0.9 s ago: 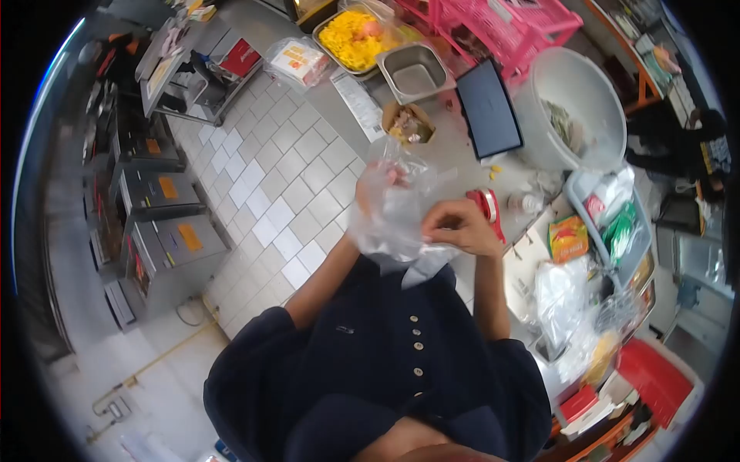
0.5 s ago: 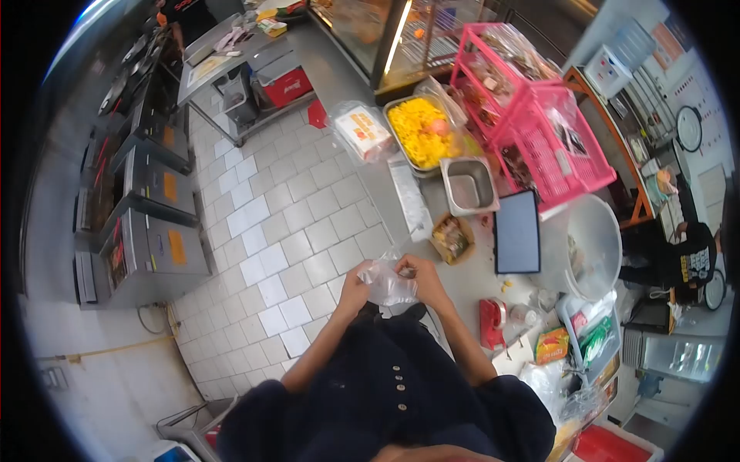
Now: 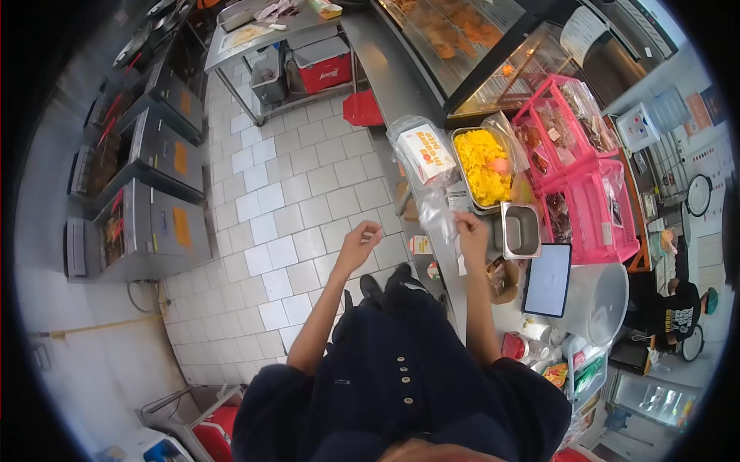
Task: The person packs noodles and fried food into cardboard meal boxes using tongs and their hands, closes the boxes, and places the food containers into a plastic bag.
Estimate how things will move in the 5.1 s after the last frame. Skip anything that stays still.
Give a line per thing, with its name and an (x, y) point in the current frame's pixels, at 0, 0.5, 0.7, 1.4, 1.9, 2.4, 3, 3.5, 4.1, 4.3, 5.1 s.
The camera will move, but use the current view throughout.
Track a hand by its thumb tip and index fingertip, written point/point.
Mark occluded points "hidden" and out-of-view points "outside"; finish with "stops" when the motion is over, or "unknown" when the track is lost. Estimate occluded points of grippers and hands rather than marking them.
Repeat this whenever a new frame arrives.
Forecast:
clear plastic bag: (439, 216) (422, 147) (426, 143) (425, 142) (423, 136) (416, 136) stops
white printed meal box: (425, 154) (425, 154) (433, 151) (434, 165) (435, 168) (426, 151) (431, 157) stops
left hand: (380, 233)/(378, 229) (410, 147)/(419, 134) (409, 149)/(434, 124) (400, 154)/(429, 128) (404, 155)/(434, 123) (402, 141)/(406, 125) (309, 262)/(314, 274) (322, 281)/(331, 279) (373, 310)/(380, 293) (395, 334)/(392, 318) (366, 244)/(367, 245)
right hand: (456, 220)/(451, 216) (421, 156)/(424, 156) (429, 145)/(432, 145) (444, 145)/(443, 152) (438, 139)/(442, 151) (413, 115)/(426, 105) (386, 163)/(423, 135) (407, 162)/(444, 112) (421, 328)/(468, 296) (422, 360)/(458, 329) (423, 245)/(426, 236)

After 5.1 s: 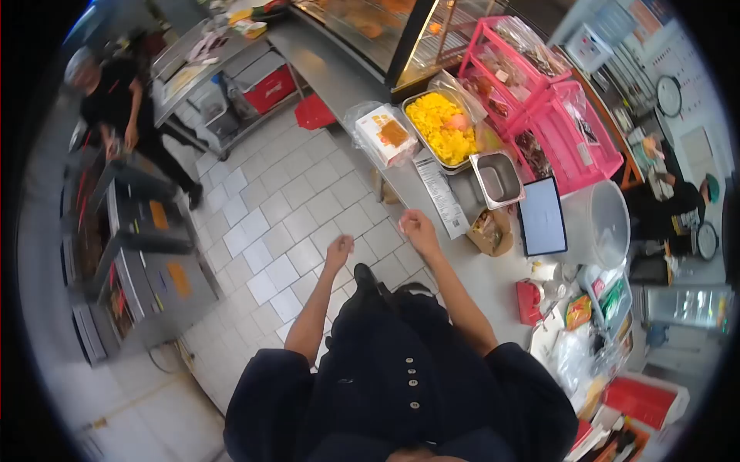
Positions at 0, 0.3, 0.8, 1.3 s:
orange sauce packet: (393, 134) (393, 134) (447, 176) (505, 228)
left hand: (350, 237)/(352, 238) (383, 135)/(381, 131) (404, 131)/(403, 126) (429, 182)/(443, 182)
right hand: (404, 220)/(404, 212) (407, 167)/(409, 164) (411, 134)/(426, 125) (509, 227)/(512, 233)

